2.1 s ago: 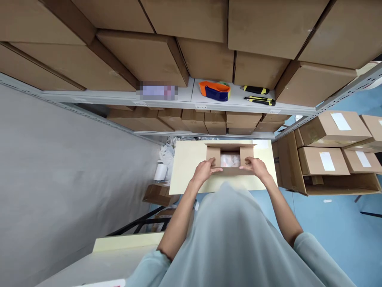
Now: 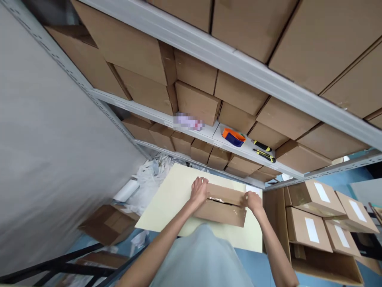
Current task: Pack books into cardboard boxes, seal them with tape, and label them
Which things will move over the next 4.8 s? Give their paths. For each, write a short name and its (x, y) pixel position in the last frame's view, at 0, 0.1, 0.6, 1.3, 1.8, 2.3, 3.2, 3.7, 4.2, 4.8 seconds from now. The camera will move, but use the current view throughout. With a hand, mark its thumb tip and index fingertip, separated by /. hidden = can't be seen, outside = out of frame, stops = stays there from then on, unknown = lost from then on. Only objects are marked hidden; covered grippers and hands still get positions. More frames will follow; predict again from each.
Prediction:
orange and blue tape dispenser: (233, 137) (233, 137) (231, 136) (229, 174) (231, 192) (222, 201) (218, 236) (216, 232) (253, 200) (242, 196)
left hand: (206, 191)/(209, 181) (214, 178)/(217, 170) (227, 159)/(228, 154) (219, 191)/(219, 189) (217, 209)/(217, 207) (198, 201)/(201, 190) (197, 223)/(198, 228) (187, 211)/(186, 214) (191, 199)/(190, 205) (191, 195)/(189, 201)

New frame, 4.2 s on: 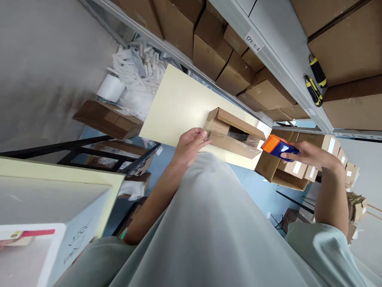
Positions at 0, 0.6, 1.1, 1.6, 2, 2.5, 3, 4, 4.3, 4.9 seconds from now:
orange and blue tape dispenser: (280, 148) (264, 140) (254, 142) (254, 142) (253, 143) (259, 146) (276, 154) (261, 150) (274, 145) (289, 36)
left hand: (209, 131)/(204, 135) (204, 123)/(199, 129) (203, 120)/(198, 125) (207, 121)/(204, 123) (211, 121)/(209, 122) (216, 125)/(213, 123) (217, 124)/(213, 122) (219, 126)/(215, 125) (252, 135)/(257, 129) (282, 83)/(304, 58)
right hand: (280, 157)/(284, 160) (267, 145)/(270, 150) (256, 145)/(259, 150) (256, 146)/(259, 151) (258, 148)/(258, 152) (271, 154)/(264, 157) (288, 160)/(282, 164) (263, 156)/(262, 154) (277, 150)/(277, 150) (299, 60)/(301, 51)

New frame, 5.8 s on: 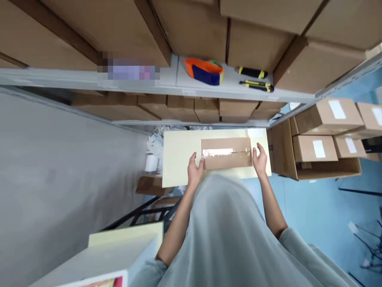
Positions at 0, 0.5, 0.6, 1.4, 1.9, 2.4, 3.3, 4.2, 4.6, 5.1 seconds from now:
brown cardboard box: (226, 153) (224, 153) (224, 153) (227, 152) (224, 150) (207, 146) (195, 152) stops
orange and blue tape dispenser: (204, 72) (204, 72) (204, 72) (204, 72) (204, 72) (204, 72) (204, 72) (211, 89) (229, 136) (231, 154)
left hand: (202, 159)/(196, 152) (218, 151)/(206, 152) (217, 152)/(206, 152) (230, 160)/(225, 151) (199, 156)/(197, 148) (180, 161)/(180, 156) (175, 98)/(178, 82) (186, 113)/(190, 105) (203, 149)/(206, 146) (193, 179)/(188, 162)

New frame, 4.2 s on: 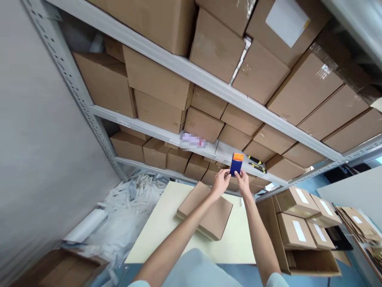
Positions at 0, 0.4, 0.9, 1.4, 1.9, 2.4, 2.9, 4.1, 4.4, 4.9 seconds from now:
brown cardboard box: (205, 211) (205, 211) (205, 211) (205, 211) (205, 211) (205, 211) (205, 211) (213, 205) (215, 206) (216, 206)
orange and blue tape dispenser: (236, 164) (245, 196) (248, 210) (259, 225) (242, 246) (245, 242) (245, 233) (222, 260) (218, 265) (253, 254)
left hand: (227, 173)/(230, 170) (234, 200)/(236, 198) (244, 212)/(244, 199) (261, 234)/(261, 234) (238, 257)/(239, 257) (216, 262)/(217, 264) (208, 240)/(208, 241) (207, 227)/(192, 220) (209, 218)/(196, 218) (209, 219)/(198, 217)
right hand: (234, 168)/(234, 166) (240, 199)/(235, 196) (248, 222)/(246, 218) (265, 234)/(263, 236) (249, 257)/(247, 255) (250, 255)/(250, 250) (247, 245)/(247, 240) (228, 269)/(228, 263) (225, 272)/(224, 265) (256, 260)/(257, 257)

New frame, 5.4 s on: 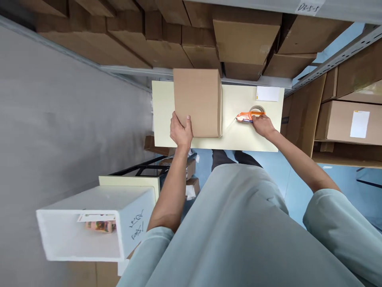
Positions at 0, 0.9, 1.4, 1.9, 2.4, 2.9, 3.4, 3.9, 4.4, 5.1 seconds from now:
brown cardboard box: (198, 103) (200, 116) (204, 121) (204, 123) (200, 122) (198, 119) (198, 118) (200, 119) stops
orange and blue tape dispenser: (252, 143) (236, 142) (272, 135) (247, 130) (243, 136) (252, 147) (252, 111) (244, 96) (217, 8) outside
left hand: (188, 116)/(176, 110) (237, 109)/(238, 108) (239, 131)/(241, 131) (231, 143)/(233, 130) (233, 124)/(234, 116) (222, 139)/(230, 134) (222, 140)/(232, 133) (225, 142)/(235, 135) (198, 35)/outside (163, 54)/(162, 16)

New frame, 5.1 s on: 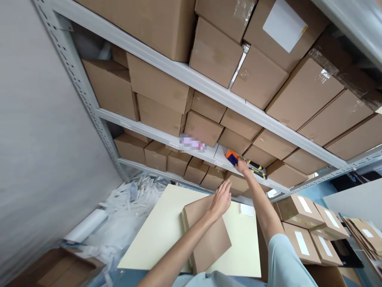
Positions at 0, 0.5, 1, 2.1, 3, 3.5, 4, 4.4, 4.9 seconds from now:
brown cardboard box: (207, 232) (206, 227) (202, 228) (196, 229) (202, 230) (218, 221) (219, 225) stops
left hand: (228, 194)/(232, 183) (225, 230)/(227, 218) (236, 235)/(232, 225) (235, 235)/(229, 222) (216, 191)/(208, 197) (203, 207)/(201, 207) (219, 231)/(220, 219) (221, 233)/(222, 221) (210, 216)/(205, 215)
right hand: (237, 164)/(237, 160) (249, 219)/(247, 218) (240, 247)/(234, 248) (234, 231)/(223, 231) (237, 235)/(225, 238) (243, 225)/(242, 223) (224, 230)/(228, 219) (226, 234)/(225, 222) (242, 226)/(240, 222)

